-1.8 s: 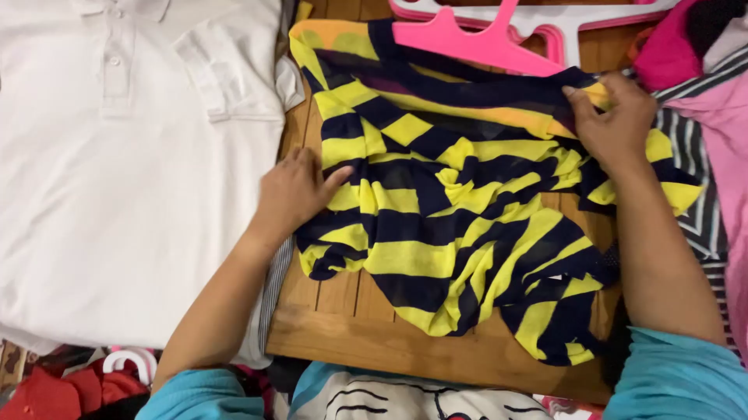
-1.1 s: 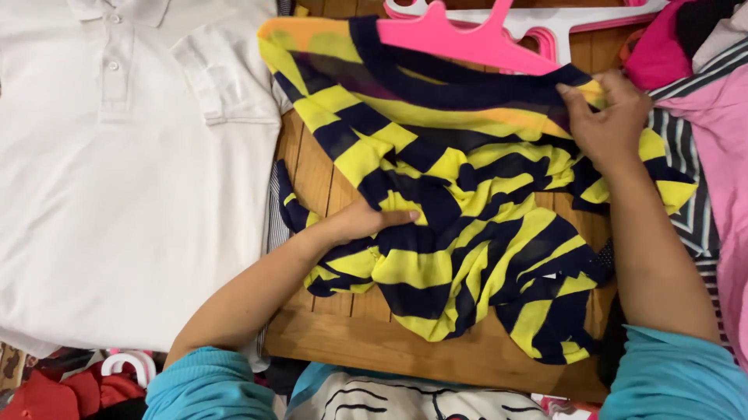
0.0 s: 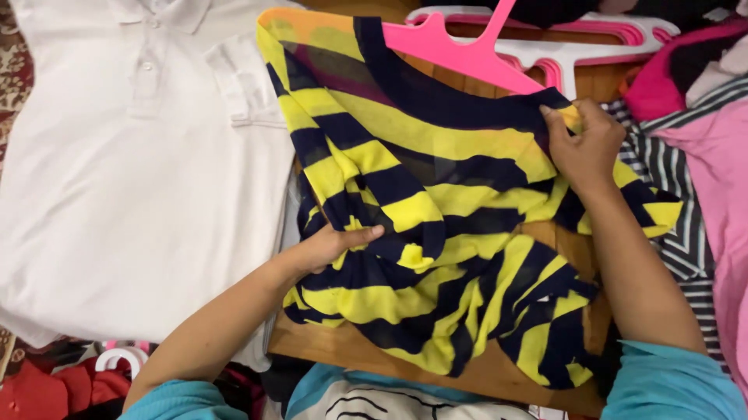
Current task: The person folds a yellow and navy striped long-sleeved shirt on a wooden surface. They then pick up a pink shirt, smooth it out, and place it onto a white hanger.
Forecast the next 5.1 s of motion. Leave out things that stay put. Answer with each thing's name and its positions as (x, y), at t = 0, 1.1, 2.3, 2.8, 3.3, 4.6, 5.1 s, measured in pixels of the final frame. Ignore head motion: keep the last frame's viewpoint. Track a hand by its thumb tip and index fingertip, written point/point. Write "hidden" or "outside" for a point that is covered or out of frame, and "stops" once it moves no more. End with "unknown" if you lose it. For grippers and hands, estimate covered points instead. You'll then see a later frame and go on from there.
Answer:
yellow and navy striped shirt: (450, 204) (216, 158) (203, 152) (202, 162) (209, 154) (186, 137) (219, 147)
pink plastic hanger: (467, 56) outside hidden hidden hidden hidden hidden
left hand: (380, 229)/(390, 205) (38, 121)/(35, 105) (75, 175)/(91, 169) (62, 217)/(30, 205) (97, 205)/(12, 203) (31, 95)/(43, 119) (116, 160)/(68, 125)
right hand: (547, 107)/(571, 127) outside (229, 187)/(242, 188) (226, 191)/(236, 169) (245, 162)/(244, 147) (150, 219)/(138, 187) (147, 127)/(153, 127)

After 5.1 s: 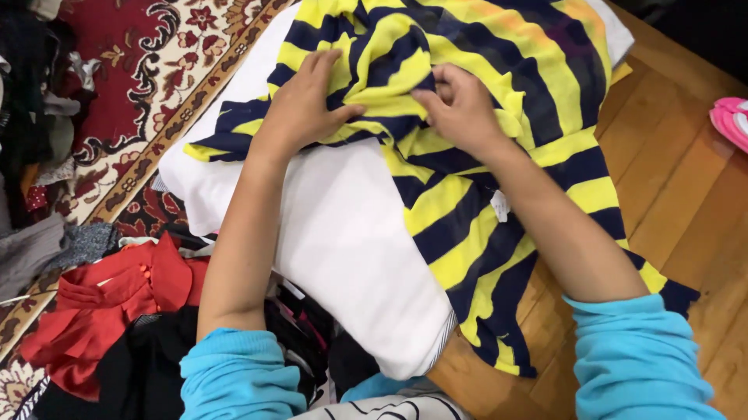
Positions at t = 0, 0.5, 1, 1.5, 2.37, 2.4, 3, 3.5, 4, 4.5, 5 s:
yellow and navy striped shirt: (467, 146) (458, 127) (444, 133) (452, 138) (470, 147) (472, 148) (476, 148) (465, 158) (422, 179) (424, 176) (436, 165)
left hand: (364, 108)/(340, 51) (322, 40)/(332, 21) (253, 16)/(261, 6) (303, 106)/(311, 97) (471, 240)/(476, 183) (481, 238)/(492, 185) (501, 197)/(466, 174) (275, 122)/(293, 82) (153, 126)/(158, 80) (217, 168)/(213, 138) (445, 194)/(423, 190)
right hand: (413, 92)/(417, 93) (352, 172)/(345, 129) (484, 190)/(472, 185) (386, 228)/(375, 197) (490, 206)/(496, 208) (483, 201)/(495, 205) (446, 299)/(439, 293) (453, 311)/(436, 296) (443, 371)/(430, 360) (454, 227)/(455, 215) (543, 196)/(550, 189)

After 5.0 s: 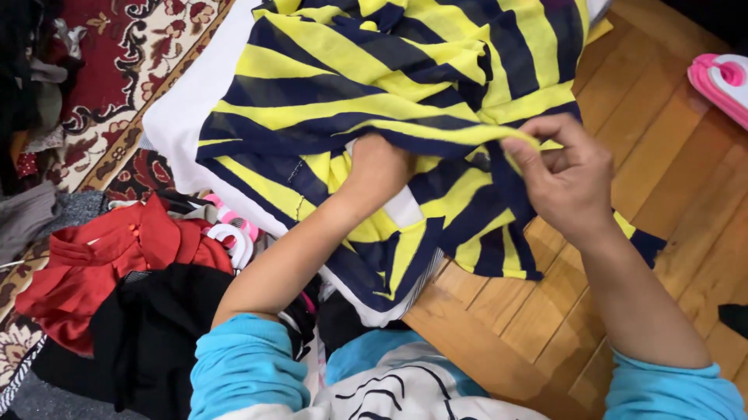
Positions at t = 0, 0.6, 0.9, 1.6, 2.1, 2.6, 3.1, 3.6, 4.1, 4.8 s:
yellow and navy striped shirt: (415, 117) (408, 110) (410, 105) (413, 108) (410, 119) (399, 131) (367, 135) (377, 119) (386, 109) (385, 93)
left hand: (427, 152)/(406, 148) (435, 170)/(419, 155) (436, 187)/(423, 167) (440, 221)/(451, 188) (264, 200)/(284, 190) (238, 124)/(246, 98) (168, 200)/(188, 176) (298, 36)/(264, 31) (332, 11)/outside outside
right hand: (512, 138)/(520, 131) (463, 247)/(466, 241) (521, 186)/(532, 177) (479, 150)/(481, 136) (517, 197)/(513, 181) (478, 239)/(477, 219) (348, 349)/(344, 320) (492, 122)/(494, 92) (545, 33)/(554, 34) outside

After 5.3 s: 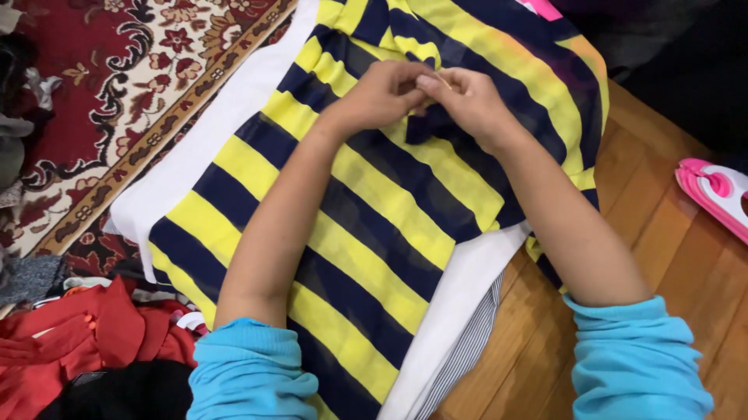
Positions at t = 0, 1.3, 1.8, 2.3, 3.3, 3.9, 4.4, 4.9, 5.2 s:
yellow and navy striped shirt: (374, 192) (376, 189) (372, 200) (377, 205) (371, 230) (372, 238) (367, 218) (378, 179) (399, 179)
left hand: (432, 90)/(438, 98) (335, 48)/(328, 19) (304, 88)/(290, 94) (263, 88)/(249, 99) (203, 227)/(192, 203) (354, 362)/(359, 341) (516, 254)/(529, 199) (596, 239)/(626, 231) (669, 298)/(722, 303)
right hand: (419, 80)/(417, 88) (535, 125)/(550, 124) (496, 224)/(486, 237) (513, 229)/(520, 236) (422, 342)/(434, 347) outside/(354, 416) (583, 312)/(611, 287) outside outside

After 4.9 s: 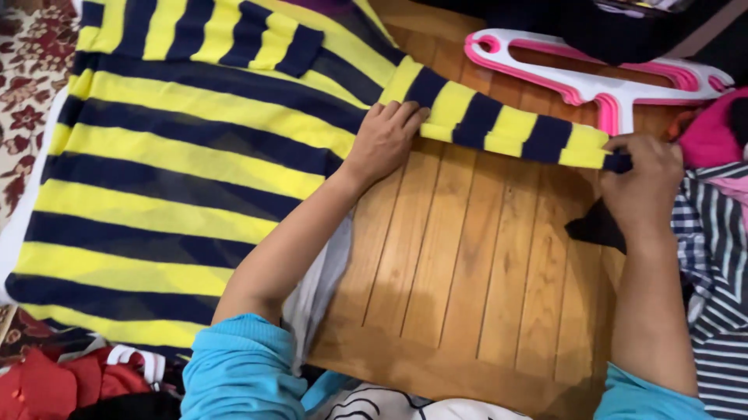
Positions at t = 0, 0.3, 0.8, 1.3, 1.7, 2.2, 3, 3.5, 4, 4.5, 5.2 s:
yellow and navy striped shirt: (205, 152) (211, 142) (210, 145) (180, 146) (212, 169) (234, 160) (228, 156) (224, 166) (228, 187) (209, 191) (202, 194)
left hand: (411, 127)/(427, 110) (484, 149)/(516, 134) (573, 166)/(609, 131) (404, 11)/outside outside (204, 17)/(198, 10) (161, 48)/(137, 25) (186, 106)/(160, 86) (80, 201)/(48, 199) (24, 207)/(11, 215) (137, 240)/(137, 226)
right hand: (608, 162)/(607, 149) (597, 163)/(599, 154) (604, 158)/(635, 115) (444, 128)/(444, 131) (368, 55)/(358, 51) (331, 8)/outside (344, 80)/(318, 57) (362, 177)/(327, 162) (308, 257)/(289, 226) (284, 267)/(272, 270) (312, 185)/(281, 175)

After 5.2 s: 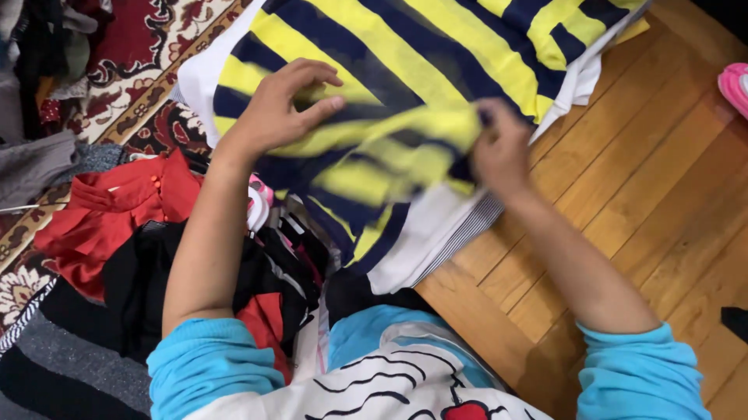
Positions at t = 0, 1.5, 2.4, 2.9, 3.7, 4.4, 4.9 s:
yellow and navy striped shirt: (403, 87) (404, 94) (348, 114) (380, 101) (387, 106) (407, 91) (414, 83)
left hand: (342, 100)/(340, 87) (253, 162)/(258, 145) (124, 118)/(113, 101) (242, 149)/(250, 124) (369, 199)/(357, 170) (346, 52)/(337, 25) outside
right hand: (492, 133)/(472, 107) (397, 192)/(406, 190) (297, 252)/(305, 251) (312, 246)/(309, 231) (429, 215)/(415, 191) (463, 158)/(466, 155) (511, 110)/(528, 83)

